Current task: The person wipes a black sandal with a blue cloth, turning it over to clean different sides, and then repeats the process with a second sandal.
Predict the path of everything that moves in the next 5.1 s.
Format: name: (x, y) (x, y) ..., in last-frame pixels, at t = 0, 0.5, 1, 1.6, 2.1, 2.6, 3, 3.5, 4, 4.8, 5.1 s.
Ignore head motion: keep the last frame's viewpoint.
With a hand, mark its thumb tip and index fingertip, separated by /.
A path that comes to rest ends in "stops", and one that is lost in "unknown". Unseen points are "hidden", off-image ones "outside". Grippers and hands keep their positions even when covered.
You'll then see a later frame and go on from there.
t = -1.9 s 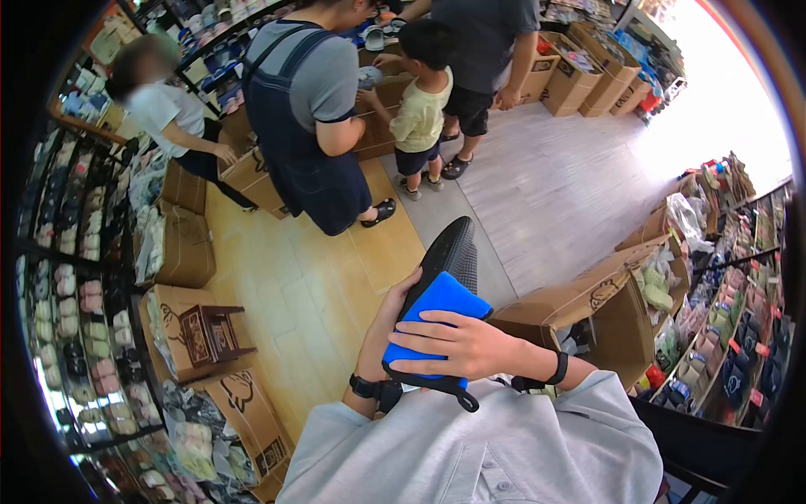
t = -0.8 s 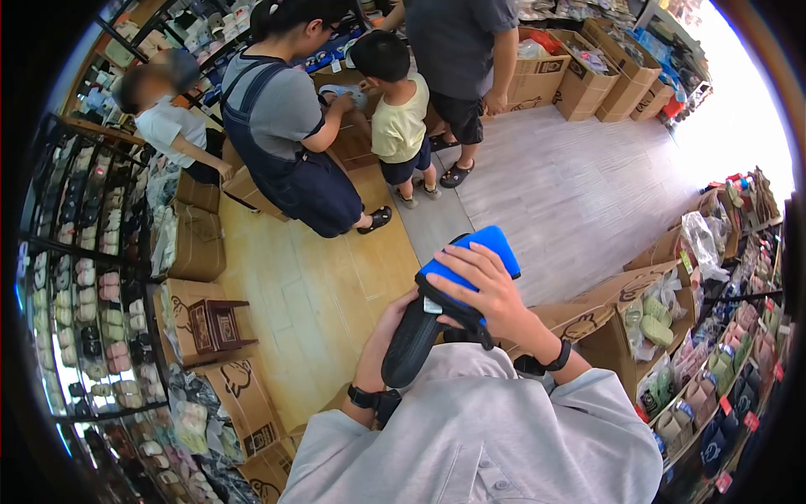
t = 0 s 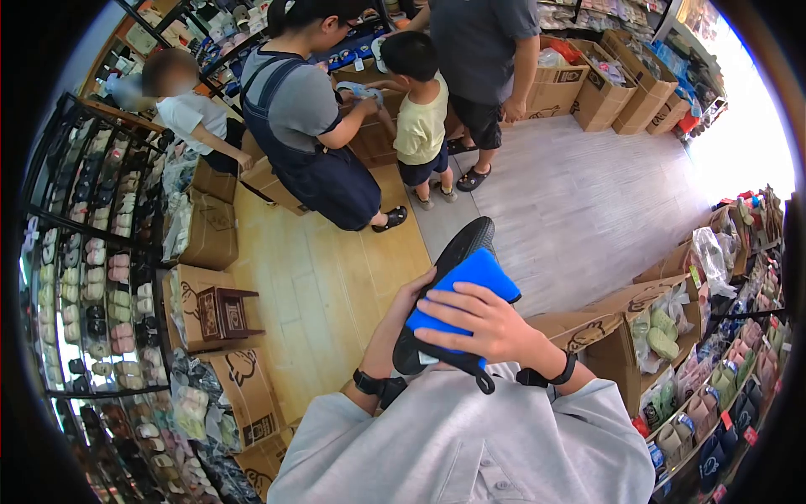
black slide sandal: (438, 292) (408, 289) (408, 300) (403, 290) (401, 293) (401, 302) (395, 306) (397, 299) (408, 297) (437, 307) (460, 313)
blue cloth with black trim: (463, 306) (428, 300) (443, 275) (438, 278) (446, 260) (442, 267) (437, 286) (432, 297) (432, 302) (481, 295) (531, 278)
left hand: (428, 294)/(435, 280) (411, 323)/(403, 279) (402, 306)/(416, 280) (396, 261)/(415, 269) (398, 271)/(413, 277) (408, 320)/(409, 279) (411, 328)/(410, 275) (413, 328)/(413, 276) (411, 318)/(417, 280) (443, 312)/(448, 285) (466, 282)/(486, 293)
right hand: (444, 353)/(418, 330) (402, 350)/(382, 317) (412, 318)/(400, 277) (414, 322)/(398, 283) (424, 301)/(410, 260) (422, 311)/(405, 271) (428, 321)/(398, 298) (411, 346)/(391, 314) (402, 349)/(388, 313) (460, 345)/(444, 312) (495, 308)/(502, 270)

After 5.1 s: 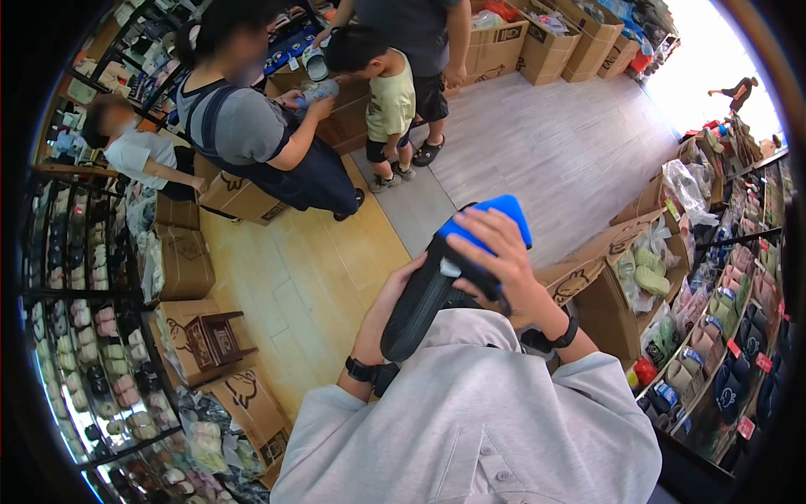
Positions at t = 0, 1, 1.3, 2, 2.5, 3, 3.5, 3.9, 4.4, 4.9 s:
black slide sandal: (423, 290) (416, 278) (393, 298) (410, 309) (455, 309) (478, 305) (514, 296) (534, 289) (526, 300) (517, 328)
blue cloth with black trim: (485, 239) (441, 285) (462, 252) (463, 304) (546, 290) (582, 285) (611, 317) (553, 325) (575, 340) (585, 366)
left hand: (422, 257)/(446, 264) (423, 305)/(417, 258) (404, 262)/(426, 256) (420, 275)/(441, 277) (469, 267)/(487, 267) (494, 269)/(515, 272) (535, 263)/(549, 281) (546, 272)/(551, 291) (550, 279)/(555, 299) (532, 299)/(540, 321)
right hand: (454, 278)/(451, 237) (425, 339)/(399, 307) (427, 279)/(432, 237) (415, 330)/(424, 297) (506, 304)/(530, 269) (544, 301)/(570, 267) (574, 315)/(610, 295) (509, 326)/(529, 301) (526, 344)/(560, 320) (547, 365)/(580, 346)

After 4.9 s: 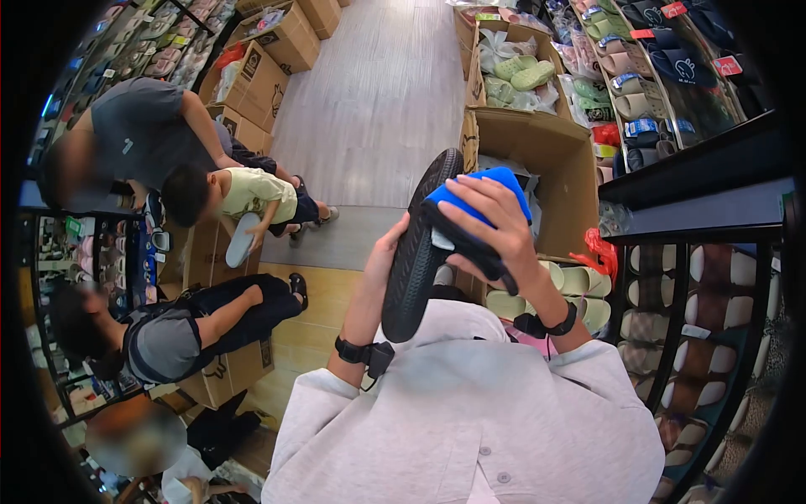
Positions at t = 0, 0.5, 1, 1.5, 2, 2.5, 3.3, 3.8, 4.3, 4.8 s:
black slide sandal: (418, 249) (414, 258) (425, 232) (415, 235) (412, 263) (395, 242) (434, 233) (454, 223) (459, 221) (462, 213)
blue cloth with black trim: (476, 214) (466, 223) (441, 272) (421, 290) (440, 245) (481, 273) (488, 284) (502, 274) stops
left hand: (400, 217)/(428, 222) (401, 227)/(427, 218) (396, 217)/(416, 211) (388, 233)/(402, 215) (390, 232)/(401, 215) (364, 225)/(394, 219) (349, 206)/(386, 192) (359, 204)/(407, 236) (404, 204)/(426, 221) (398, 266)/(410, 267)
right hand: (445, 255)/(441, 210) (440, 279)/(429, 235) (424, 340)/(398, 312) (404, 354)/(378, 325) (413, 299)/(397, 256) (493, 240)/(470, 234) (515, 224)/(473, 240) (531, 219)/(494, 232) (535, 220)/(500, 230) (538, 216)/(496, 225)

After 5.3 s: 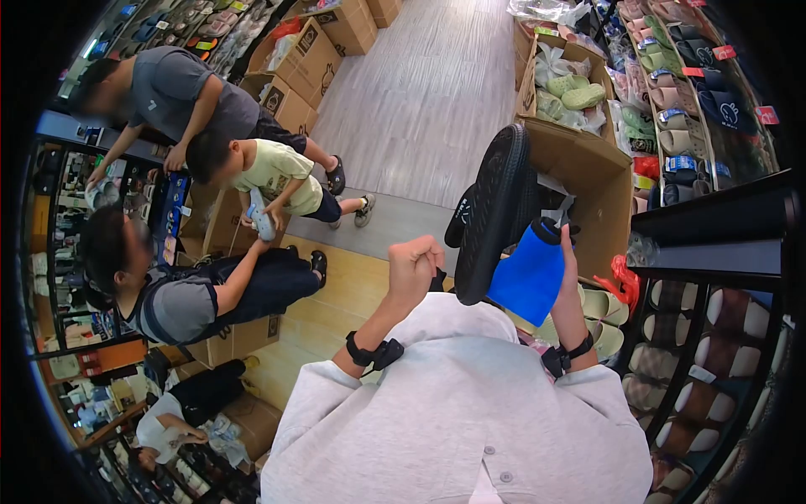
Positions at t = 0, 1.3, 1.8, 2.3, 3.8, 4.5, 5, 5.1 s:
black slide sandal: (495, 212) (667, 276) (697, 372) (604, 333) (575, 327) stops
black slide sandal: (462, 217) (550, 224) (644, 313) (628, 320) (574, 268) stops
blue cloth with black trim: (528, 275) (678, 368) (661, 453) (577, 385) (579, 373) stops
left hand: (426, 255)/(435, 262) (497, 267)/(467, 269) (531, 304)/(510, 290) (561, 327)/(568, 313) (508, 299)/(515, 292) (505, 293)/(520, 287) (515, 398)/(555, 412) (497, 390)/(524, 412)
right hand: (565, 226)/(531, 228) (737, 331)/(721, 295) (713, 444)/(710, 411) (592, 362)/(591, 359) (549, 349)/(569, 347) (538, 341)/(560, 334) (484, 357)/(542, 359) (477, 346)/(519, 336)

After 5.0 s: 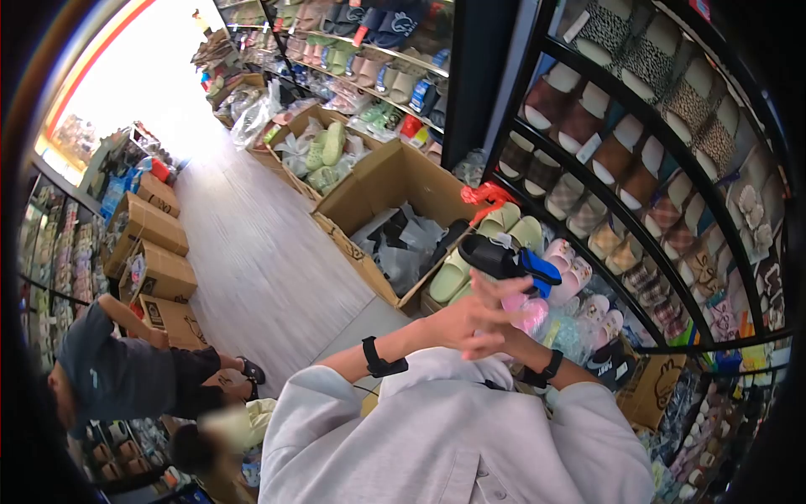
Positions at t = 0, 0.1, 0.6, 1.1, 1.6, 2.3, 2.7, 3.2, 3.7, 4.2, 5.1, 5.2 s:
left hand: (498, 346)/(528, 316) (492, 357)/(523, 341) (457, 333)/(482, 320) (456, 326)/(479, 317) (486, 340)/(480, 350) (506, 371)/(494, 365) (520, 381)/(510, 374) (541, 383)/(520, 375) (531, 330)/(535, 330) (528, 298)/(524, 272) (490, 298)/(493, 282) (479, 300)/(484, 286)
right hand: (459, 356)/(479, 310) (453, 357)/(456, 320) (457, 336)/(437, 321) (455, 335)/(436, 319) (484, 295)/(457, 297) (488, 327)/(471, 347) (494, 330)/(475, 352) (537, 337)/(517, 357) (530, 296)/(516, 306) (506, 294)/(510, 304) (511, 291)/(502, 292) (513, 301)/(506, 304)

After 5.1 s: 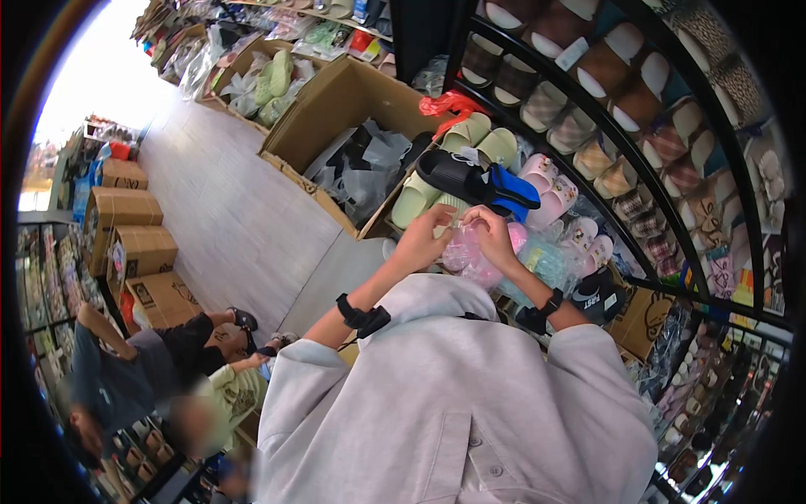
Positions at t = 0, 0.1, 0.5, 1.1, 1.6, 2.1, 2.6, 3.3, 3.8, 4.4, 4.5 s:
black slide sandal: (458, 178) (458, 178) (458, 178) (463, 176) (451, 171) (328, 120) (161, 150) (175, 173) (164, 129) (134, 116) (133, 113)
black slide sandal: (418, 150) (418, 150) (418, 150) (418, 150) (398, 156) (367, 166) (197, 182) (195, 160) (194, 151) hidden hidden
blue cloth with black trim: (511, 193) (511, 193) (511, 193) (526, 190) (548, 227) (485, 216) (294, 162) (163, 147) (154, 105) (131, 103) (135, 98)
left hand: (450, 231)/(454, 211) (438, 233)/(444, 215) (377, 275)/(375, 271) (464, 185)/(441, 157) (439, 159)/(417, 142) (267, 128)/(244, 105) (107, 186)/(100, 167) (151, 166)/(137, 161) (136, 132)/(121, 142) (125, 113)/(128, 113) (123, 112)/(126, 113)
right hand: (477, 221)/(465, 223) (481, 231)/(472, 235) (487, 219)/(486, 206) (529, 183)/(527, 181) (565, 225)/(558, 218) (509, 195)/(488, 193) (298, 123)/(291, 129) (160, 158)/(165, 146) (148, 117)/(152, 112) (127, 100)/(134, 98) (132, 93)/(139, 92)

